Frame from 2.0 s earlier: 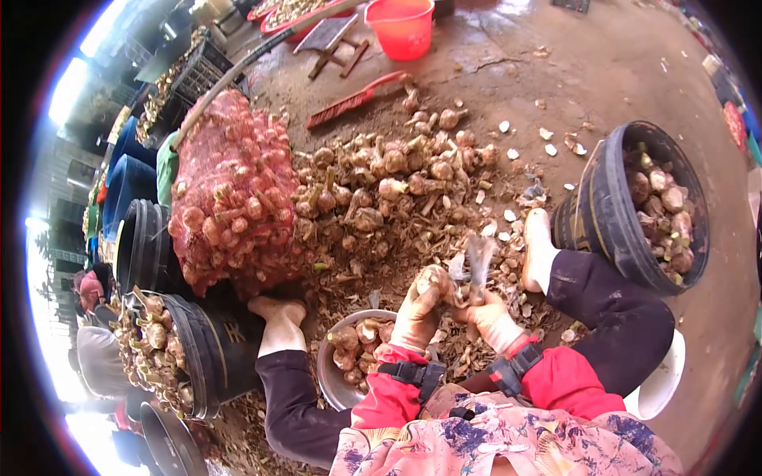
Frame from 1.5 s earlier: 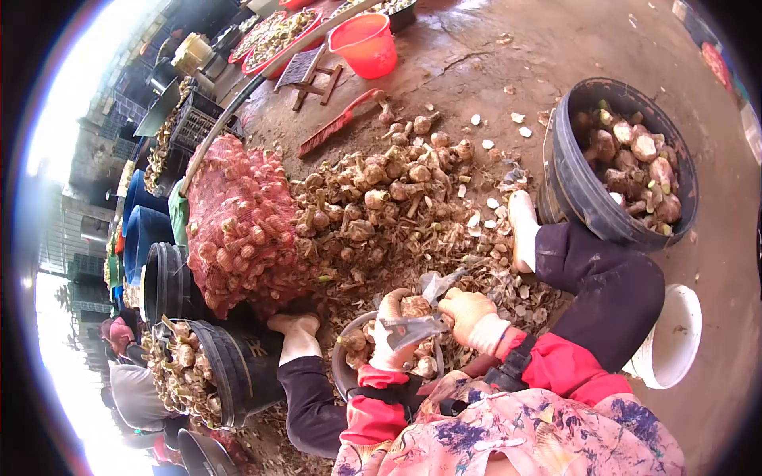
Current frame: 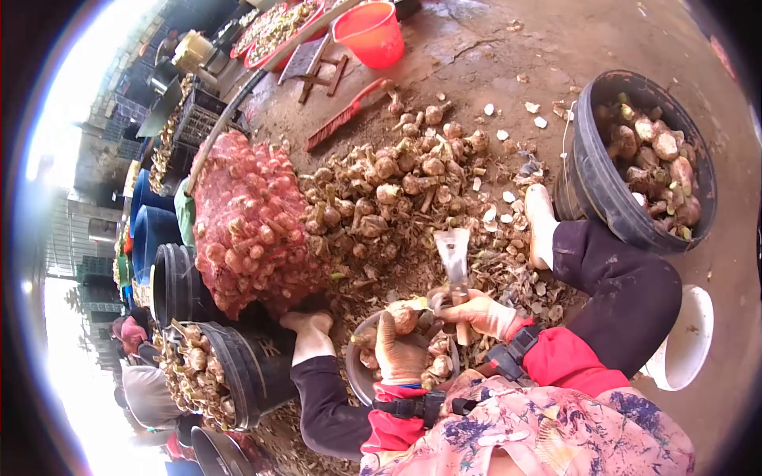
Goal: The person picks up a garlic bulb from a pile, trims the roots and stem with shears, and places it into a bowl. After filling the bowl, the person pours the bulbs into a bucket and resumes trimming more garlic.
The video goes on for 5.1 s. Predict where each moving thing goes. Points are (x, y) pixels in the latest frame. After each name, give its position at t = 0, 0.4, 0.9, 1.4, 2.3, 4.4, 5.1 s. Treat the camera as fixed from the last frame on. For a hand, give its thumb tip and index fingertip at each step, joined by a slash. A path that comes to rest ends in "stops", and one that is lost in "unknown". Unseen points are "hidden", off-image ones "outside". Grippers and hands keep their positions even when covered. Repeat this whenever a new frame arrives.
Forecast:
wide-bladed metal trimming knife: (455, 268) (504, 247) (550, 218) (520, 222) (419, 321) hidden hidden
round metal bowl: (400, 359) (400, 359) (400, 359) (400, 359) (400, 359) (404, 303) (695, 95)
batch of trimmed garlic bulbs: (411, 355) (411, 355) (411, 355) (411, 355) (411, 355) (402, 300) (665, 158)
garlic bulb: (402, 317) (385, 336) hidden hidden hidden hidden hidden
garlic bulb: hidden hidden hidden (419, 251) (412, 302) hidden hidden
left hand: (380, 318)/(404, 309) (412, 358)/(398, 336) (475, 281)/(466, 267) (442, 282)/(436, 261) (433, 314)/(409, 285) (352, 336)/(347, 330) (575, 61)/(585, 58)
right hand: (449, 316)/(439, 297) (490, 255)/(494, 242) (484, 231)/(495, 210) (474, 247)/(482, 234) (451, 316)/(445, 310) (455, 295)/(455, 294) (737, 145)/(741, 138)

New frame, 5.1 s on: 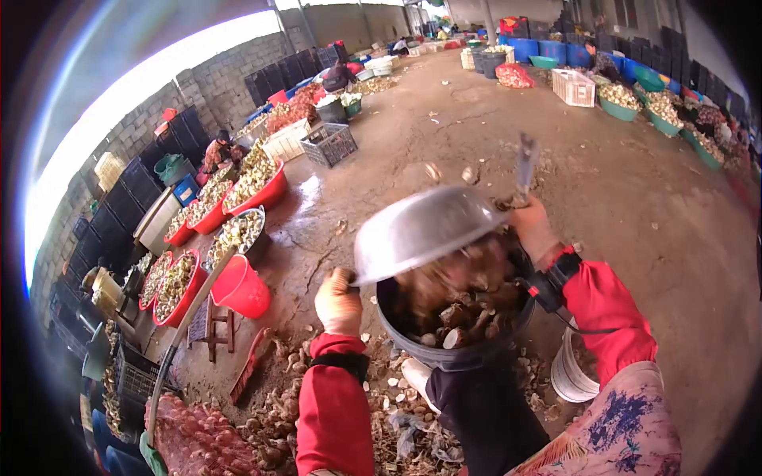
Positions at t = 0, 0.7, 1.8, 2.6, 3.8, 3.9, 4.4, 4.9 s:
wide-bladed metal trimming knife: (524, 173) (464, 195) (360, 445) (344, 462) outside (357, 475) outside outside
round metal bowl: (429, 232) (250, 369) outside stops
garlic bulb: hidden hidden (307, 470) outside outside stops
left hand: (348, 282)/(351, 276) (165, 421)/(161, 431) (313, 469)/(304, 472) outside outside outside outside outside
right hand: (499, 210)/(500, 197) (479, 236)/(478, 216) outside/(363, 465) outside outside outside outside outside

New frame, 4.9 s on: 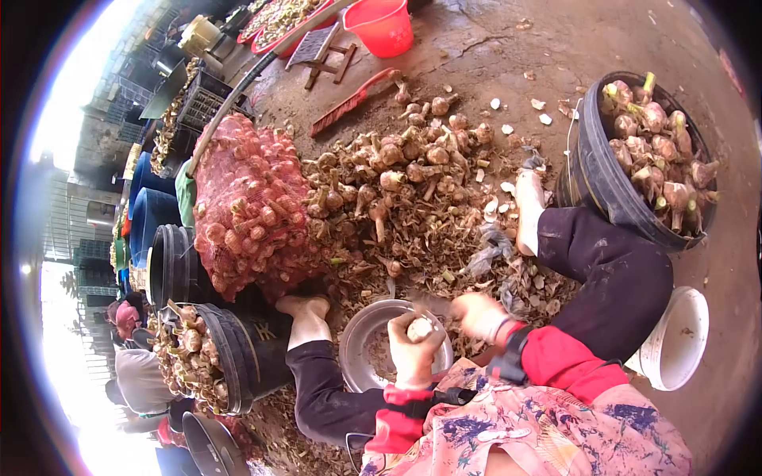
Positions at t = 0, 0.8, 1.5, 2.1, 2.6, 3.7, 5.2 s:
wide-bladed metal trimming knife: (433, 305) (472, 284) (457, 249) (414, 341) (440, 291) (456, 251) (472, 238)
garlic bulb: (419, 328) (390, 331) hidden hidden hidden hidden hidden
garlic bulb: (393, 268) (393, 268) (393, 257) (408, 320) (374, 327) hidden hidden
garlic bulb: (377, 212) (377, 212) (377, 212) (377, 212) (377, 212) (391, 222) (407, 325)
left hand: (446, 332)/(417, 316) (403, 336)/(394, 321) (405, 265)/(389, 249) (427, 322)/(403, 305) (392, 337)/(366, 314) (401, 232)/(401, 234) (428, 335)/(399, 310)
right hand: (462, 321)/(456, 312) (472, 304)/(471, 294) (443, 285)/(445, 276) (440, 321)/(433, 315) (448, 308)/(440, 298) (448, 284)/(450, 277) (487, 253)/(485, 241)

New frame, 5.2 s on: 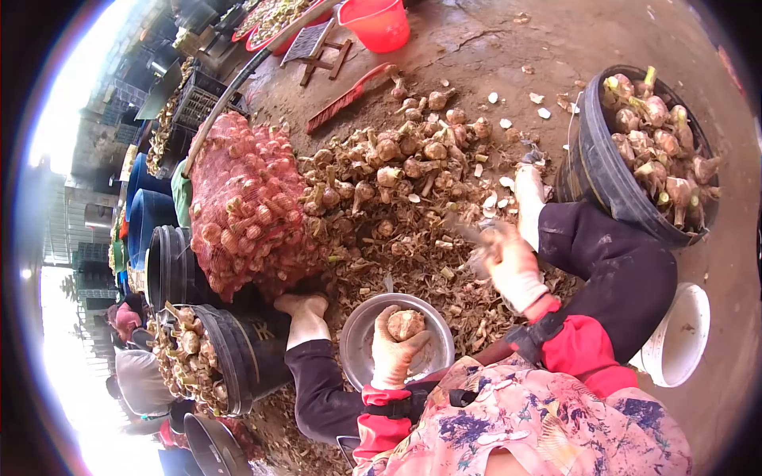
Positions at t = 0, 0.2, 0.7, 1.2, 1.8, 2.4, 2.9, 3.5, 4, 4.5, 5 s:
wide-bladed metal trimming knife: (472, 234) (412, 326) (461, 285) (417, 319) (457, 255) (483, 220) (413, 316) (478, 257) (438, 292) (461, 255) (476, 232)
garlic bulb: (406, 324) (407, 315) (420, 338) (384, 321) (422, 336) hidden hidden hidden hidden hidden hidden
garlic bulb: hidden hidden hidden hidden (374, 258) (379, 233) (405, 298) (399, 330) (390, 322) hidden hidden
left hand: (428, 335)/(398, 309) (431, 328)/(399, 302) (447, 335)/(410, 314) (383, 326)/(381, 308) (382, 260)/(376, 254) (375, 244)/(378, 227) (426, 309)/(402, 280) (426, 337)/(395, 315) (398, 332)/(388, 315) (394, 258)/(388, 246) (389, 262)/(391, 247)
right hand: (487, 250)/(485, 238) (445, 321)/(438, 311) (484, 301)/(479, 298) (434, 319)/(427, 311) (451, 292)/(451, 283) (448, 256)/(450, 250) (441, 310)/(437, 302) (481, 271)/(479, 266) (447, 311)/(445, 303) (453, 289)/(453, 282) (451, 273)/(454, 264)

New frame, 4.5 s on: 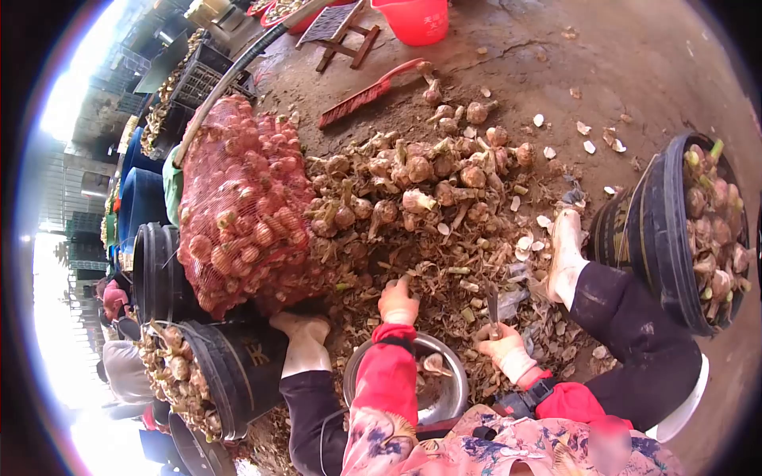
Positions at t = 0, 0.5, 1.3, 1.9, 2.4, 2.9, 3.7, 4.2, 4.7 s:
wide-bladed metal trimming knife: (493, 309) (517, 293) (441, 397) (466, 362) (450, 375) (514, 298) (513, 297) (441, 400) (507, 315)
garlic bulb: (402, 283) (419, 323) (452, 388) (396, 393) (413, 376) (413, 375) hidden hidden hidden
garlic bulb: hidden hidden hidden hidden hidden hidden (462, 330) (434, 390) (420, 420)
left hand: (413, 297)/(407, 281) (423, 332)/(424, 307) (462, 399)/(446, 376) (419, 395)/(402, 383) (415, 377)/(411, 368) (424, 376)/(411, 356) (457, 351)/(449, 327) (464, 408)/(434, 378) (451, 437)/(411, 404)
right hand: (479, 346)/(480, 338) (484, 336)/(488, 325) (471, 384)/(467, 375) (474, 374)/(473, 365) (461, 382)/(461, 367) (489, 338)/(493, 327) (476, 337)/(473, 323) (473, 397)/(466, 388) (498, 340)/(493, 335)

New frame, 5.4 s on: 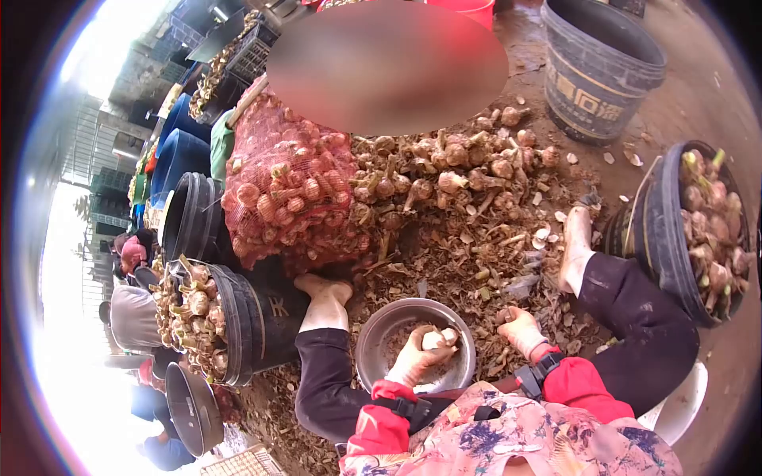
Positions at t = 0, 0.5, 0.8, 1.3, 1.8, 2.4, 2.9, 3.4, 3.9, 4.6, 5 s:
wide-bladed metal trimming knife: (505, 303) (498, 282) (535, 255) (458, 349) (458, 356) (461, 325) (491, 309) (482, 288) (522, 271) (451, 354) (494, 316)
garlic bulb: hidden (405, 262) (485, 311) (450, 333) (453, 340) (415, 329) (410, 328) (428, 337) (428, 337) hidden hidden
garlic bulb: hidden hidden hidden hidden hidden hidden hidden (378, 263) (416, 268) (456, 341) (458, 354)
left hand: (442, 346)/(436, 325) (412, 262)/(408, 261) (470, 316)/(459, 286) (471, 361)/(457, 329) (483, 361)/(456, 333) (440, 347)/(416, 313) (418, 328)/(400, 309) (389, 269)/(372, 263) (422, 280)/(407, 261) (482, 360)/(459, 327) (481, 365)/(448, 340)
right hand: (499, 330)/(498, 321) (485, 317)/(487, 310) (496, 290)/(493, 282) (488, 349)/(485, 339) (483, 353)/(478, 343) (474, 341)/(473, 327) (489, 329)/(491, 320) (479, 321)/(481, 313) (492, 308)/(495, 299) (481, 351)/(476, 344) (499, 344)/(496, 337)

